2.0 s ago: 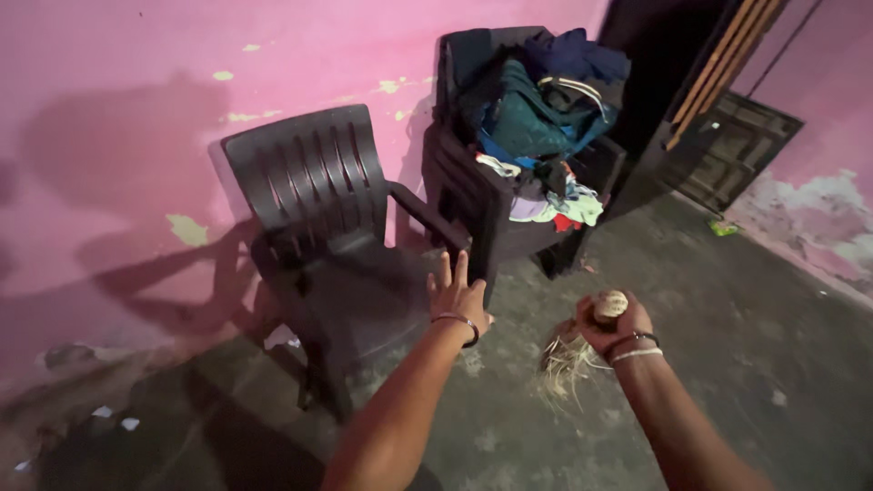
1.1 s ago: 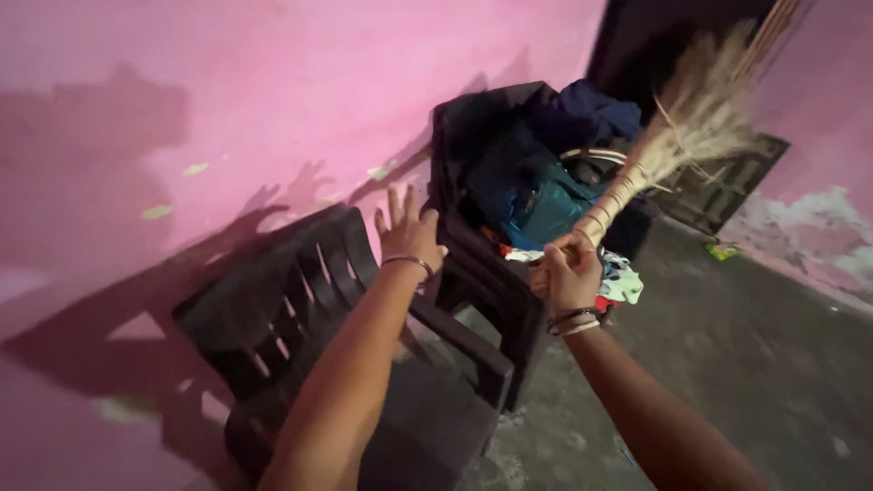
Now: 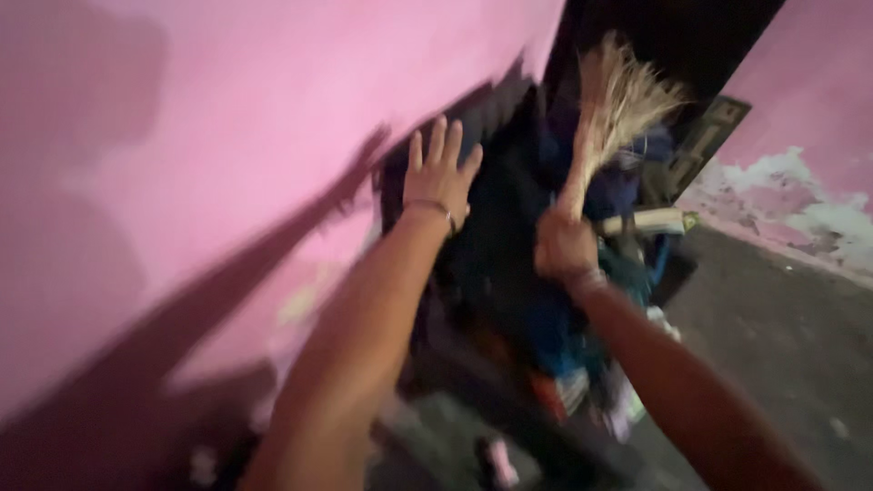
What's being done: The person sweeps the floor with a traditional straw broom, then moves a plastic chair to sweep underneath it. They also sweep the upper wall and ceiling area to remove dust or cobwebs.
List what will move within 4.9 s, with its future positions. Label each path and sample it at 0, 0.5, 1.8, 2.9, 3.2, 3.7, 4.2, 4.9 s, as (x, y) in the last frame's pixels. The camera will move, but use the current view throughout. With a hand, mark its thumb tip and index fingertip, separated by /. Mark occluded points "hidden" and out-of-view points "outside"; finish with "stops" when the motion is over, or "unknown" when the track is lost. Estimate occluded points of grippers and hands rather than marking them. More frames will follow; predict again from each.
straw hand broom: (591, 147) (609, 173) hidden hidden hidden hidden hidden hidden
right hand: (544, 248)/(547, 243) (546, 287)/(552, 282) unknown

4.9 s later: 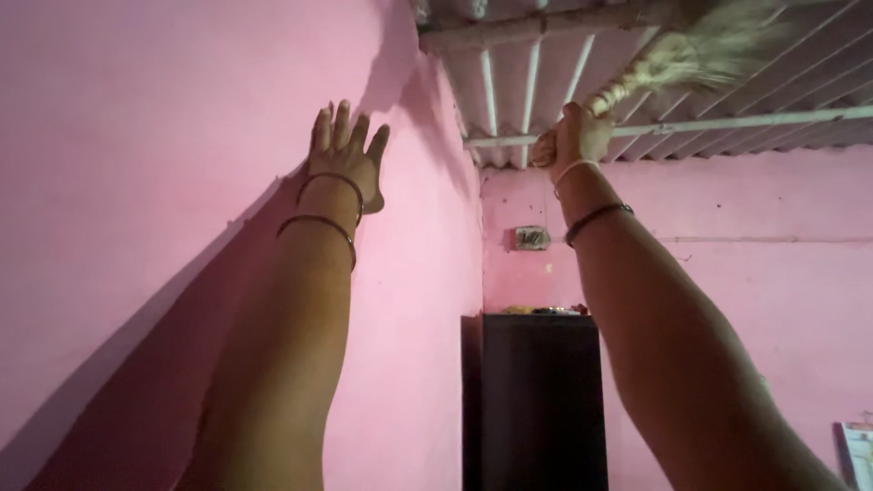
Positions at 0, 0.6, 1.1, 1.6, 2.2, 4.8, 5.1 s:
straw hand broom: (648, 72) (502, 110) (536, 136) (546, 113) (498, 113) (469, 450) outside
left hand: (357, 193)/(383, 130) (377, 200)/(405, 134) (394, 206)/(402, 142) (367, 208)/(387, 145) (389, 223)/(394, 156) (496, 357)/(478, 315) (467, 401)/(455, 347)
right hand: (560, 109)/(564, 124) (495, 152)/(505, 161) (504, 155)/(504, 157) (495, 159)/(503, 154) (491, 171)/(486, 153) outside outside

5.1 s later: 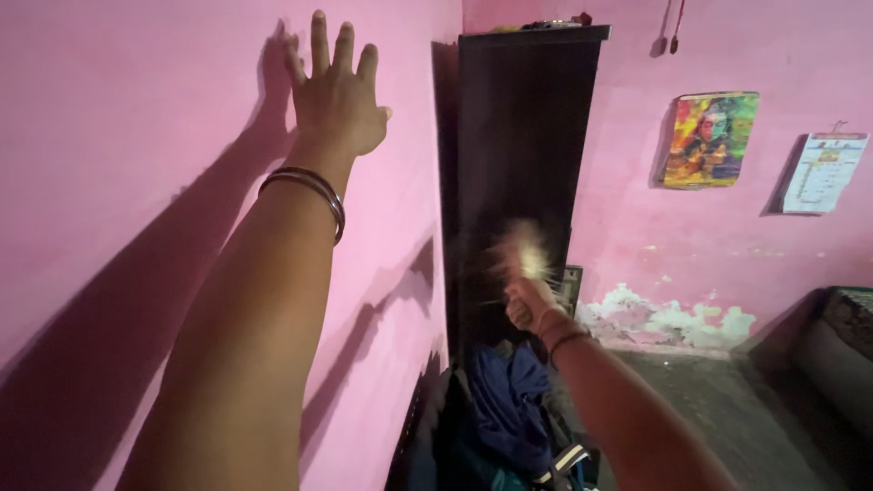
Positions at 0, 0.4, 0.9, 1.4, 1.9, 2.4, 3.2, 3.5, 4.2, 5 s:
straw hand broom: (525, 262) (557, 98) outside outside (490, 221) outside outside outside hidden outside
left hand: (388, 112)/(367, 44) (365, 84)/(355, 25) outside outside outside outside outside outside outside outside
right hand: (507, 285)/(521, 290) (499, 155)/(513, 164) (359, 6)/outside (348, 46)/(364, 9) (455, 221)/(467, 224) (431, 42)/(458, 12) outside outside outside outside

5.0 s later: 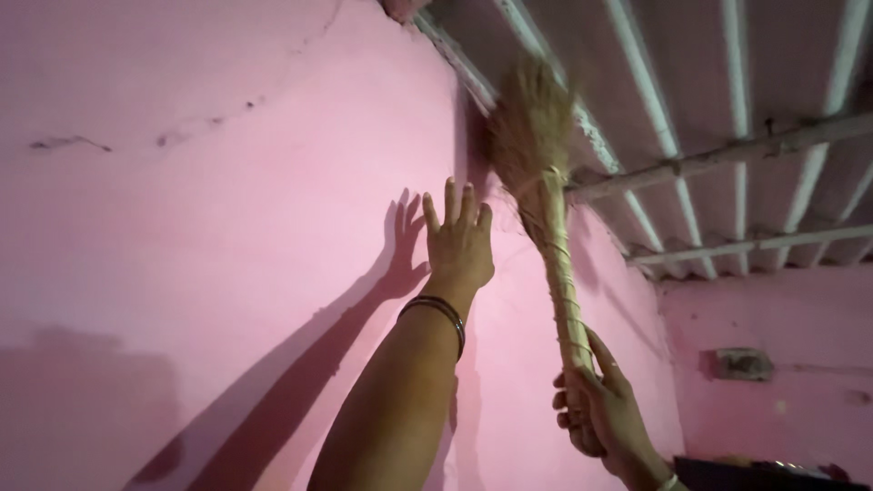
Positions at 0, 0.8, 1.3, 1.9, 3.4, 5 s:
straw hand broom: (548, 225) (634, 238) (613, 202) (547, 215) outside outside
left hand: (471, 252)/(482, 204) (495, 245)/(498, 188) (492, 248)/(520, 196) (517, 269)/(546, 215) (670, 312)/(703, 247) outside
right hand: (575, 364)/(581, 330) (607, 319)/(616, 302) (629, 285)/(631, 281) (615, 343)/(620, 310) outside outside

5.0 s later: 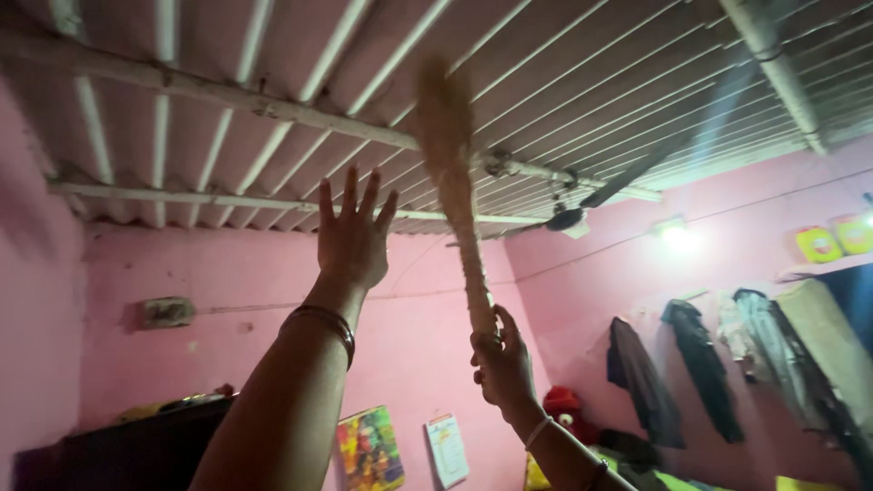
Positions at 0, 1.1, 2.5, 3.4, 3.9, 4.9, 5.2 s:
straw hand broom: (458, 205) (603, 103) outside outside (849, 71) outside hidden
left hand: (371, 242)/(394, 193) (399, 256)/(419, 212) (560, 241)/(567, 191) (761, 156)/(774, 81) (837, 130)/(841, 57) outside outside
right hand: (474, 338)/(492, 308) (576, 187)/(585, 175) (776, 160)/(847, 129) outside outside outside unknown

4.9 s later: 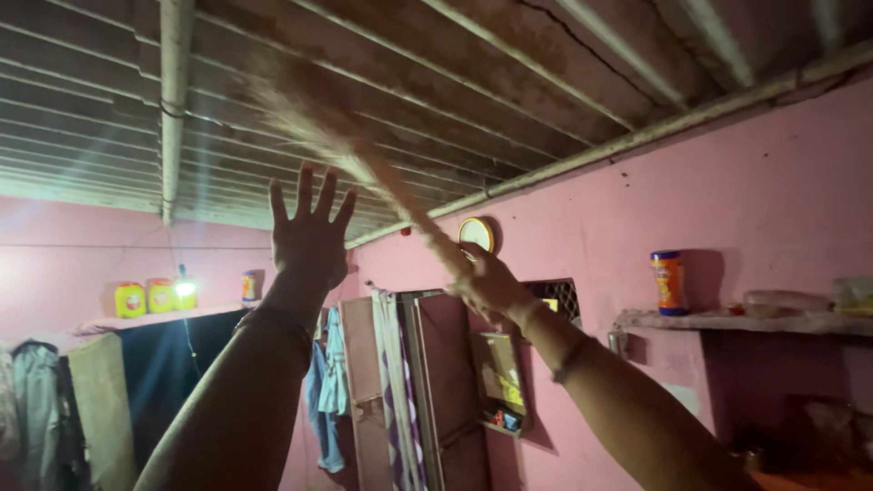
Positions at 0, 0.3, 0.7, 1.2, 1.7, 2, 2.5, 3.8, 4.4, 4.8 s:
straw hand broom: (375, 170) (556, 219) (527, 157) (510, 143) (362, 156) (422, 161) (789, 156) outside outside outside
left hand: (342, 249)/(352, 189) (361, 244)/(375, 191) (378, 248)/(393, 191) (385, 267)/(401, 213) (351, 279)/(366, 226) (403, 293)/(415, 234) (588, 283)/(607, 207) (823, 243)/outside (856, 270)/outside outside
right hand: (448, 290)/(452, 246) (537, 296)/(548, 284) (533, 230)/(540, 202) (514, 181)/(521, 185) (437, 238)/(440, 196) (493, 274)/(499, 230) (797, 337)/(822, 296) outside unknown

